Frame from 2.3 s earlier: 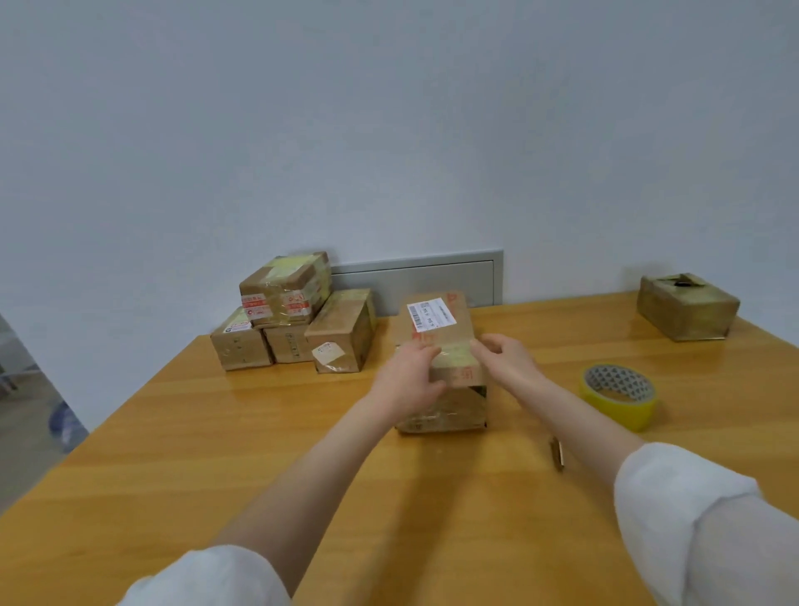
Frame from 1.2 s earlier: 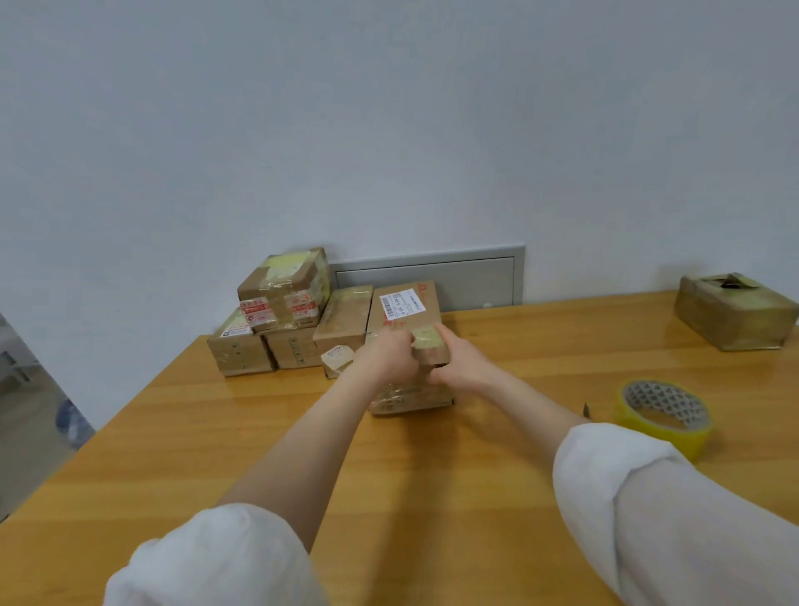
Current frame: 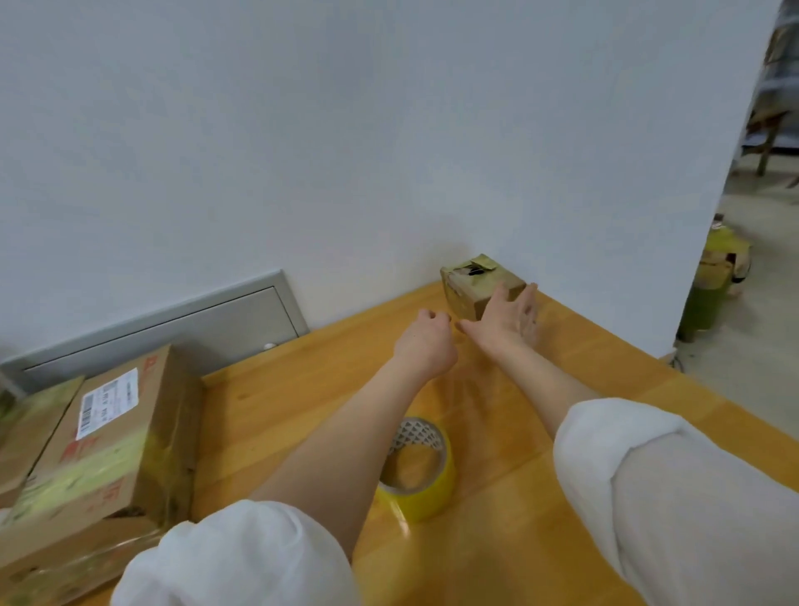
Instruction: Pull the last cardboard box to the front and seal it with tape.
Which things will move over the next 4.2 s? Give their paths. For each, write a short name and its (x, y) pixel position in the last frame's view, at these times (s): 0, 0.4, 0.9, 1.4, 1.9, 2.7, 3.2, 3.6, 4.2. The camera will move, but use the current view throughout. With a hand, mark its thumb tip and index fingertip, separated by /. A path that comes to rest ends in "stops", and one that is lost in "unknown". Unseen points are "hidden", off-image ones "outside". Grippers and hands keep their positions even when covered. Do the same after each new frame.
small cardboard box with torn hole: (481, 289) (467, 295) (262, 351) (55, 597) (109, 585) outside outside outside outside
left hand: (443, 341)/(442, 315) (416, 350)/(412, 324) (172, 341)/(155, 316) outside (17, 593)/(35, 552) outside/(112, 529) outside/(113, 538) outside/(69, 535) outside/(117, 540)
right hand: (458, 318)/(508, 278) (460, 314)/(485, 291) (278, 370)/(293, 325) outside/(78, 544) (167, 594)/(138, 521) outside/(142, 558) outside/(144, 560) outside/(134, 546) outside/(138, 561)

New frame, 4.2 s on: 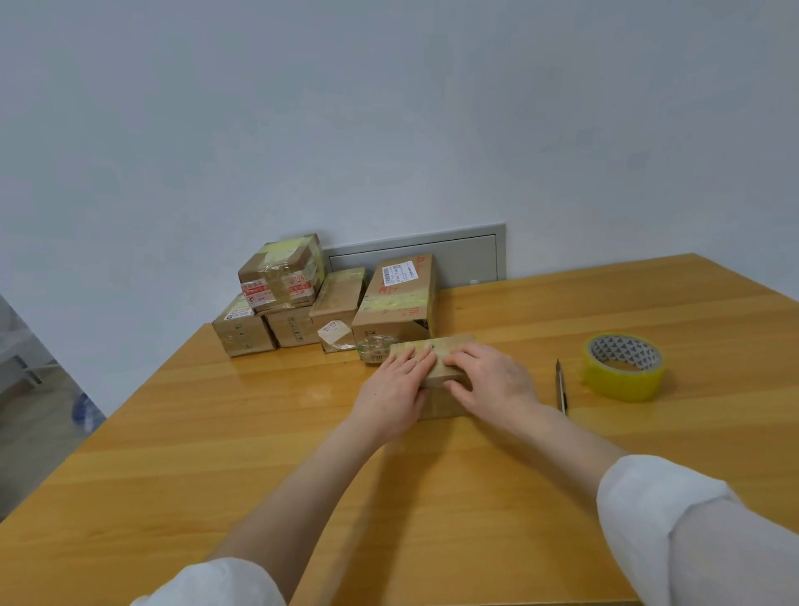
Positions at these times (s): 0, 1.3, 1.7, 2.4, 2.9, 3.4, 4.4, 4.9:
small cardboard box with torn hole: (434, 376) (442, 381) (442, 400) (430, 404) (430, 404) (430, 404) (430, 404) (389, 396)
yellow tape roll: (623, 366) (623, 366) (601, 343) (458, 326) (457, 324) (511, 353) (512, 392) (484, 396)
left hand: (424, 380)/(433, 340) (462, 380)/(445, 319) (444, 419)/(441, 343) (445, 303)/(429, 295) (403, 301)/(406, 317) (374, 332)/(376, 343) (348, 384)/(352, 395) (347, 364)/(334, 351)
right hand: (442, 376)/(441, 356) (573, 354)/(583, 315) (589, 344)/(588, 338) (453, 322)/(443, 314) (440, 294)/(455, 313) (467, 310)/(506, 334) (452, 365)/(479, 371) (431, 362)/(461, 371)

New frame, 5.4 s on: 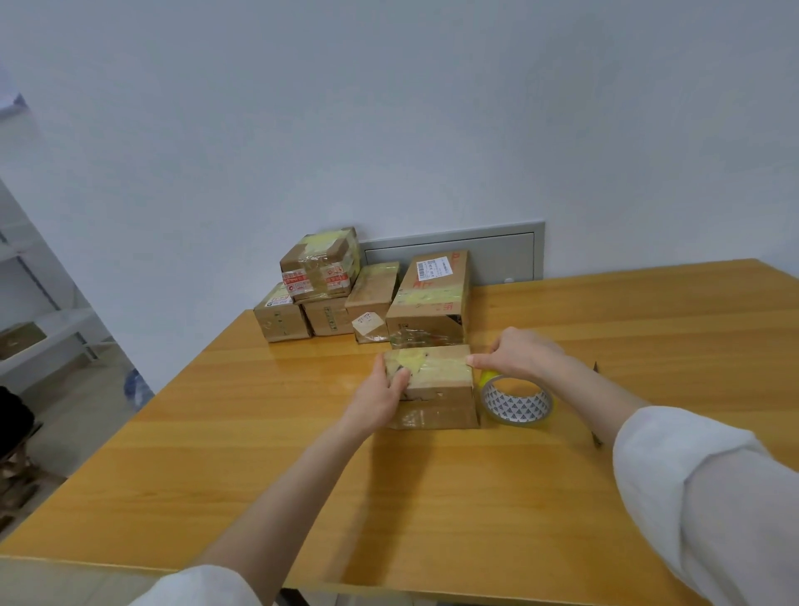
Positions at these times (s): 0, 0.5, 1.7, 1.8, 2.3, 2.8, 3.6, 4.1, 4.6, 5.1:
small cardboard box with torn hole: (431, 387) (437, 386) (421, 371) (419, 372) (423, 374) (428, 380) (428, 377) (410, 385) (395, 392) (394, 392)
yellow tape roll: (514, 394) (513, 387) (504, 312) (502, 319) (489, 353) (488, 373) (485, 373) (433, 341) (503, 363) (490, 387)
left hand: (409, 366)/(383, 345) (443, 403)/(428, 344) (425, 366)/(409, 316) (424, 366)/(408, 316) (450, 357)/(419, 287) (457, 362)/(444, 310) (441, 379)/(445, 309) (399, 392)/(382, 339) (383, 408)/(371, 355) (381, 407)/(349, 349)
right hand: (464, 356)/(493, 364) (474, 374)/(486, 339) (498, 298)/(465, 270) (494, 309)/(466, 276) (484, 334)/(458, 312) (500, 362)/(471, 330) (483, 367)/(480, 315) (445, 331)/(414, 294) (468, 351)/(459, 333) (457, 370)/(452, 354)

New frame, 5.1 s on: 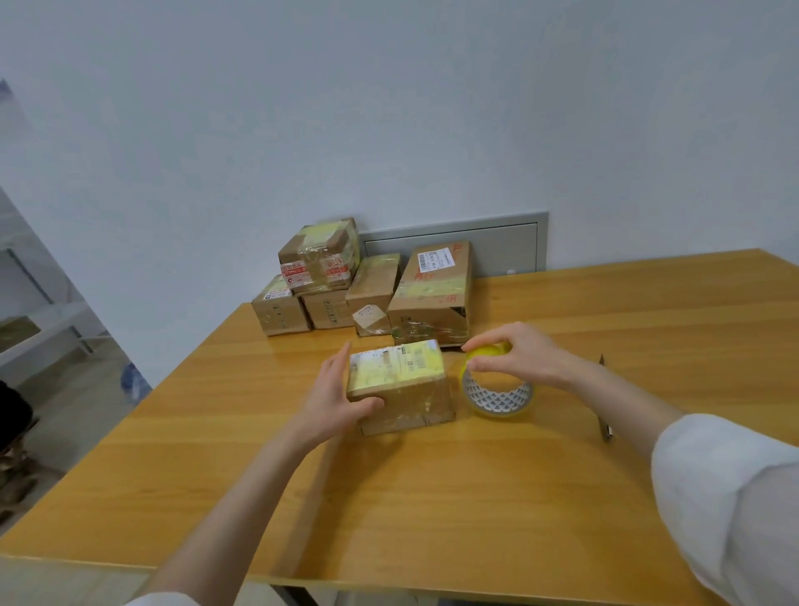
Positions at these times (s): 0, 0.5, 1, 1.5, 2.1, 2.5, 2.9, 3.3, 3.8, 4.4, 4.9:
small cardboard box with torn hole: (401, 387) (398, 383) (402, 383) (418, 371) (399, 375) (398, 374) (399, 373) (400, 371) (419, 381) (406, 388) (397, 393)
yellow tape roll: (497, 381) (496, 384) (495, 379) (447, 303) (494, 330) (468, 376) (466, 379) (467, 374) (447, 337) (492, 349) (507, 382)
left hand: (386, 402)/(351, 342) (454, 407)/(445, 340) (459, 391)/(444, 321) (435, 350)/(405, 302) (405, 356)/(387, 311) (401, 352)/(374, 304) (431, 362)/(422, 308) (423, 385)/(432, 298) (409, 392)/(385, 324) (393, 404)/(371, 340) (377, 416)/(364, 352)
right hand: (463, 364)/(458, 347) (459, 365)/(454, 348) (464, 369)/(458, 330) (444, 298)/(440, 248) (464, 311)/(454, 293) (444, 354)/(437, 337) (444, 354)/(437, 339) (446, 364)/(436, 332) (443, 331)/(426, 296) (462, 332)/(451, 316) (465, 371)/(454, 354)

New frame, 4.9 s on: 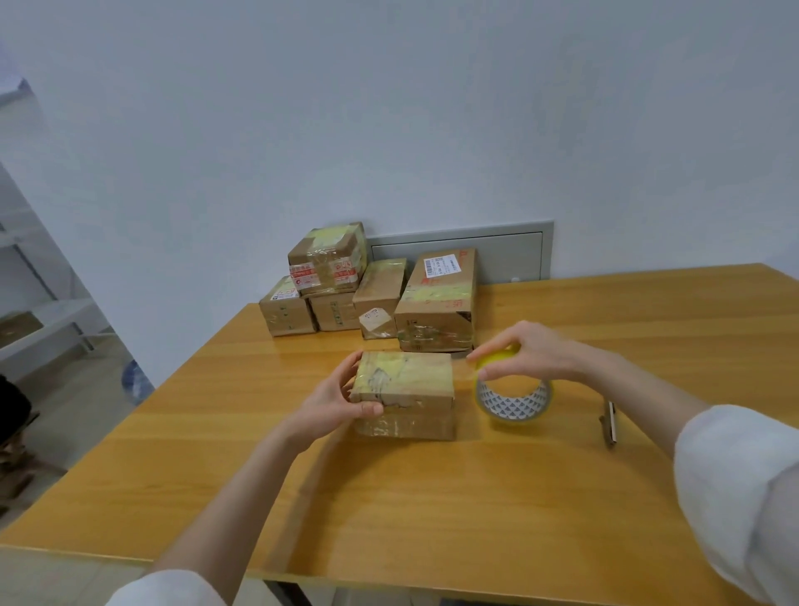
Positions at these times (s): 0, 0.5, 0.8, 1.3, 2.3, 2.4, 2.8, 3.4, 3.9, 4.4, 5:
small cardboard box with torn hole: (403, 395) (406, 396) (406, 395) (418, 384) (419, 383) (418, 382) (419, 383) (421, 382) (420, 381) (439, 381) (418, 385)
yellow tape roll: (513, 386) (501, 397) (501, 397) (501, 382) (516, 345) (516, 340) (514, 360) (489, 376) (488, 374) (466, 333) (514, 360)
left hand: (383, 417)/(371, 354) (421, 406)/(390, 345) (442, 409)/(450, 350) (463, 404)/(456, 322) (419, 375)/(406, 324) (417, 376)/(406, 325) (415, 377)/(407, 326) (455, 364)/(430, 308) (446, 397)/(452, 306) (437, 386)/(413, 317) (400, 399)/(389, 336)
right hand: (472, 374)/(461, 358) (454, 391)/(447, 371) (454, 391)/(448, 372) (478, 381)/(467, 336) (487, 329)/(478, 308) (485, 316)/(475, 308) (483, 340)/(478, 329) (462, 362)/(453, 339) (461, 363)/(450, 336) (475, 331)/(455, 300) (490, 347)/(479, 332)

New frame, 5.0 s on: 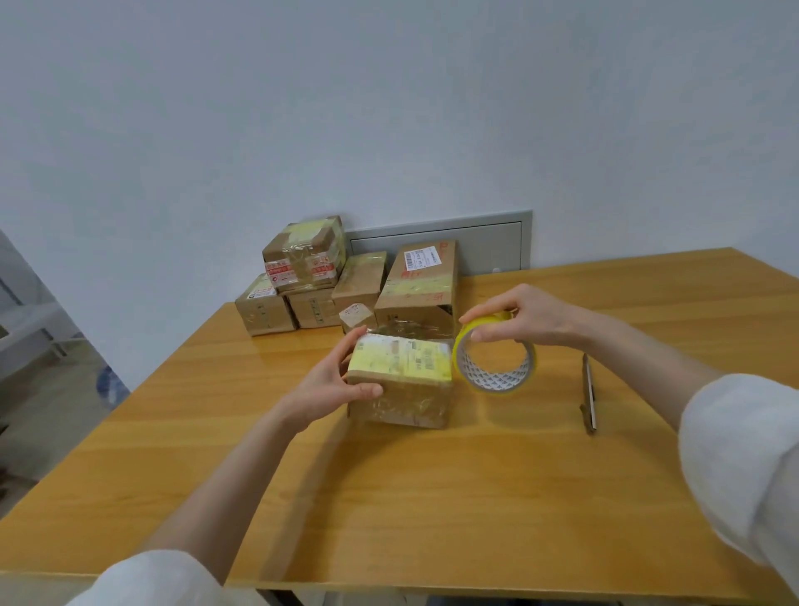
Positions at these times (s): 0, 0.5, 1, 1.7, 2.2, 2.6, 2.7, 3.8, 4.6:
small cardboard box with torn hole: (399, 381) (389, 383) (388, 381) (420, 369) (395, 382) (391, 386) (392, 385) (407, 384) (408, 392)
yellow tape roll: (494, 352) (498, 374) (494, 379) (482, 308) (481, 359) (458, 375) (458, 375) (513, 362) (494, 390)
left hand: (381, 396)/(369, 332) (370, 402)/(352, 339) (445, 398)/(440, 334) (444, 358)/(410, 294) (402, 371)/(383, 317) (431, 370)/(409, 301) (425, 384)/(418, 303) (385, 403)/(373, 335) (412, 399)/(398, 339)
right hand: (470, 340)/(459, 325) (460, 364)/(449, 352) (452, 371)/(444, 360) (488, 308)/(470, 269) (473, 346)/(438, 331) (446, 360)/(415, 344) (447, 360)/(416, 342) (472, 349)/(468, 342) (454, 387)/(448, 375)

